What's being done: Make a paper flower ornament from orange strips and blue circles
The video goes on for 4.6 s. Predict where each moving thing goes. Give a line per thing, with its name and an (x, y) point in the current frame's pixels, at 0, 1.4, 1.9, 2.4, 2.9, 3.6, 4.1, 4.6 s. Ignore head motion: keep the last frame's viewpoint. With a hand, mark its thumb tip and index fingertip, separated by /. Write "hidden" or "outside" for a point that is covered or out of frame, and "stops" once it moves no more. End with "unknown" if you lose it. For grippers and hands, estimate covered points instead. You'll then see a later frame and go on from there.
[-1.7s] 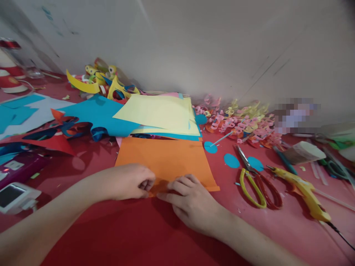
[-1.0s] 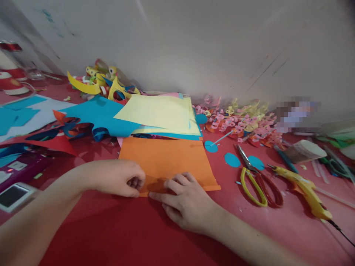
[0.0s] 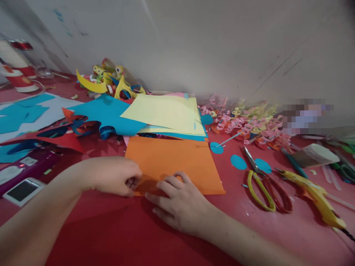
orange paper sheet: (170, 163) (168, 164) (173, 171) (251, 154) (247, 144) (236, 122) (231, 113) (216, 101)
right hand: (154, 211)/(146, 197) (143, 211)/(136, 197) (156, 205)/(152, 204) outside/(352, 107) outside outside/(324, 123) (326, 106)/(298, 124) (291, 113)/(279, 129)

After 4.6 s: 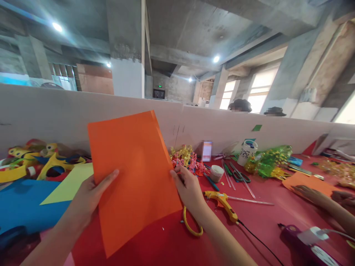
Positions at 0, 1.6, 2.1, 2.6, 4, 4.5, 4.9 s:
orange paper sheet: (133, 176) (86, 151) (81, 152) (92, 152) stops
scissors with yellow and red handles: (192, 220) hidden (169, 200) hidden (171, 199) (171, 197) (169, 196)
left hand: (119, 171)/(120, 168) (83, 159)/(81, 154) (75, 160)/(74, 156) (81, 160)/(80, 158) (81, 160)/(80, 156) stops

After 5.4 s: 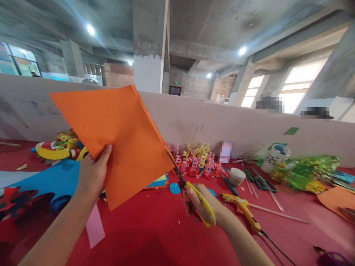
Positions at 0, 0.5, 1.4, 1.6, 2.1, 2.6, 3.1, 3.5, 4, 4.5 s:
orange paper sheet: (119, 139) (129, 144) (127, 143) (128, 143) (136, 148) (139, 150) (139, 151) (139, 150) (146, 155) (147, 155)
scissors with yellow and red handles: (189, 189) (190, 188) (189, 186) (189, 186) (193, 186) (196, 185) (195, 185) (194, 185) (198, 185) (198, 184)
left hand: (112, 144)/(110, 140) (119, 147)/(118, 145) (118, 146)/(116, 145) (119, 147)/(118, 145) (127, 151)/(124, 146) (131, 153)/(129, 149) (131, 154)/(128, 148) (129, 153)/(128, 148) (135, 159)/(136, 151) (135, 159)/(136, 152)
right hand: (184, 189)/(190, 206) (187, 187)/(183, 203) (186, 189)/(189, 197) (186, 191)/(189, 198) (191, 187)/(187, 203) (195, 185)/(190, 202) (196, 185)/(193, 200) (191, 185)/(190, 197) (197, 185)/(190, 197) (199, 186)/(194, 200)

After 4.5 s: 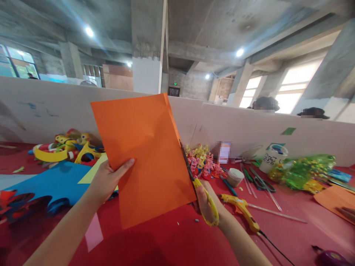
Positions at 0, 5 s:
orange paper sheet: (146, 157) (158, 188)
left hand: (134, 161)/(135, 154) (141, 168)/(146, 161)
right hand: (198, 187)/(194, 201) (200, 183)/(192, 194)

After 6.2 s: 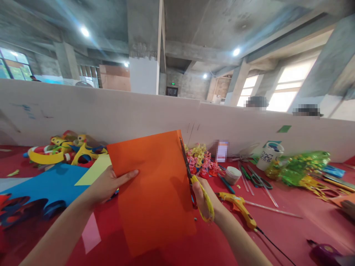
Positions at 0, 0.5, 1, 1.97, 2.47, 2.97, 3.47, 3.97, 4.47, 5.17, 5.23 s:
orange paper sheet: (154, 191) (152, 193) (151, 199) (149, 195) (120, 204) (95, 203) (103, 204) stops
scissors with yellow and red handles: (195, 183) (194, 184) (196, 184) (195, 185) (179, 199) (170, 204) (200, 189) hidden hidden (209, 213) (209, 213)
narrow orange paper strip: hidden hidden hidden hidden (140, 230) (140, 230) (140, 230) (140, 230) (146, 214) (188, 207) (192, 206)
left hand: (140, 172)/(142, 162) (138, 171)/(140, 160) (139, 174)/(140, 165) (136, 174)/(139, 165) (114, 176)/(120, 168) (103, 164)/(95, 159) (132, 190)/(148, 183) unknown
right hand: (193, 183)/(186, 191) (192, 184)/(194, 194) (194, 183)/(186, 191) (193, 190)/(191, 195) (177, 193)/(176, 209) (172, 201)/(171, 223) (191, 178)/(199, 198) unknown

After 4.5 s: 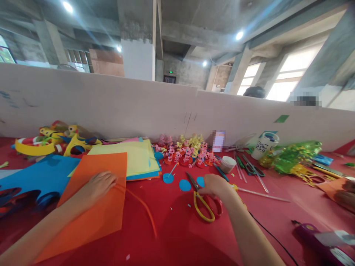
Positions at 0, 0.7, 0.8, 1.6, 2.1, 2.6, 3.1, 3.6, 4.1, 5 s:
narrow orange paper strip: (141, 202) (182, 195) (186, 194) (201, 179) (195, 210) (198, 227) stops
yellow hot glue gun: (235, 190) (235, 190) (235, 190) (235, 190) (235, 190) (231, 187) (228, 186) (192, 171) (230, 152) (180, 177)
blue paper circle with a stick: (168, 178) (168, 178) (168, 178) (167, 185) stops
left hand: (116, 182)/(116, 186) (157, 174)/(157, 181) (160, 172)/(160, 178) (169, 175)/(169, 176) (168, 175)/(169, 176) (167, 176)/(168, 175) (167, 176)/(168, 176) (165, 174)/(167, 174) stops

